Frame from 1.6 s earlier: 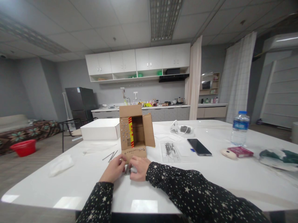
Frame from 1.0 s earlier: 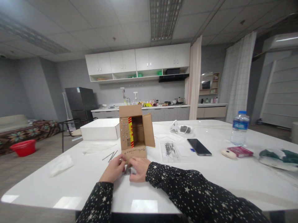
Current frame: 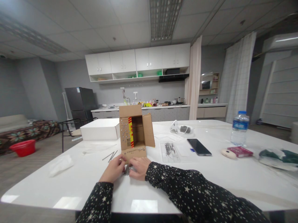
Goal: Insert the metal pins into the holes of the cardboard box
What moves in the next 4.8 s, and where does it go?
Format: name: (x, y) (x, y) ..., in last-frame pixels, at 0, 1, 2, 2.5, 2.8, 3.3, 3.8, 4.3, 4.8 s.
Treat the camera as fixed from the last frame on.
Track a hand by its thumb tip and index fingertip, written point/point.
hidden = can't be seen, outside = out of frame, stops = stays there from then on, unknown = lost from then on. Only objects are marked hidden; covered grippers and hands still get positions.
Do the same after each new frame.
thin metal pin: (129, 168) (142, 148) (137, 149) (138, 149) (138, 149) hidden hidden hidden hidden
right hand: (129, 172)/(130, 167) (141, 146)/(139, 147) (138, 150)/(135, 149) (139, 152)/(135, 150) (139, 153)/(136, 150) (139, 154)/(135, 151) (139, 155)/(136, 150) (138, 156)/(136, 151) (132, 167)/(131, 164)

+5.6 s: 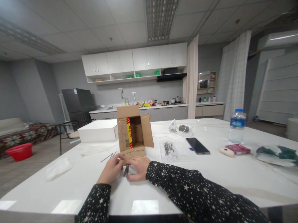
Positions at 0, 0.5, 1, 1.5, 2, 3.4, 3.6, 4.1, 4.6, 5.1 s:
thin metal pin: hidden hidden hidden hidden (128, 170) (130, 165) (130, 162) (136, 152) (138, 152) (135, 153)
left hand: (123, 161)/(124, 161) (102, 156)/(103, 156) (99, 160)/(99, 160) stops
right hand: (127, 179)/(125, 165) (127, 178)/(125, 166) (128, 177)/(126, 167) (129, 177)/(126, 168) (130, 173)/(128, 170) (131, 164)/(127, 165) (132, 161)/(129, 162) (137, 151)/(138, 151) (139, 149)/(139, 149) (135, 151)/(137, 151)

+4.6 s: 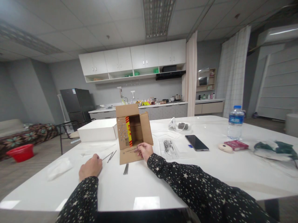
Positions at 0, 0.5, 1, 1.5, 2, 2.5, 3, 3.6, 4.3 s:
right hand: (138, 147)/(138, 147) (134, 149)/(136, 148) (132, 151)/(130, 148) (133, 152)/(130, 146) (135, 154)/(131, 145) (135, 156)/(131, 146) (135, 156)/(133, 149) (135, 156)/(135, 153) (128, 172)/(127, 165)

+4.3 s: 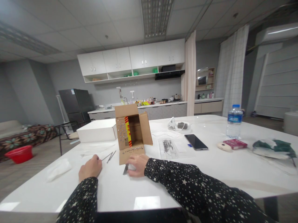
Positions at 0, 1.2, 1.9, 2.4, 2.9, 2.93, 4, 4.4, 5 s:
thin metal pin: hidden (127, 169) (127, 169) (127, 169) (127, 165) (128, 164) (133, 149) stops
right hand: (127, 173)/(126, 166) (126, 176)/(125, 165) (126, 176)/(128, 167) (126, 176)/(129, 168) (127, 166)/(128, 165) (127, 165)/(128, 165) (134, 148)/(133, 148) (132, 150)/(130, 149) (132, 152)/(129, 151)

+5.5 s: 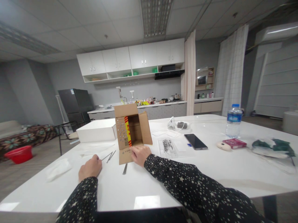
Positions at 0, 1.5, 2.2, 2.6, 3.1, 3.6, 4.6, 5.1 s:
right hand: (133, 154)/(130, 150) (134, 155)/(133, 150) (126, 172)/(126, 166) stops

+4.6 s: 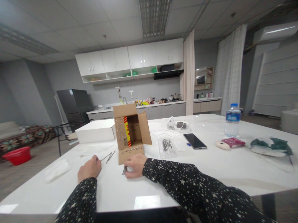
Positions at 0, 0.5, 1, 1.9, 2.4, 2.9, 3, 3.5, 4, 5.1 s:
thin metal pin: (126, 169) (126, 169) (125, 167) (132, 149) (132, 148) (130, 150) (129, 150) hidden hidden hidden
right hand: (125, 175)/(126, 169) (125, 174)/(126, 168) (125, 168)/(126, 166) (133, 148)/(131, 150) (135, 146)/(132, 147) (131, 151)/(129, 151) (130, 152)/(128, 152) (131, 152)/(129, 151) (131, 155)/(127, 151) (132, 158)/(131, 152)

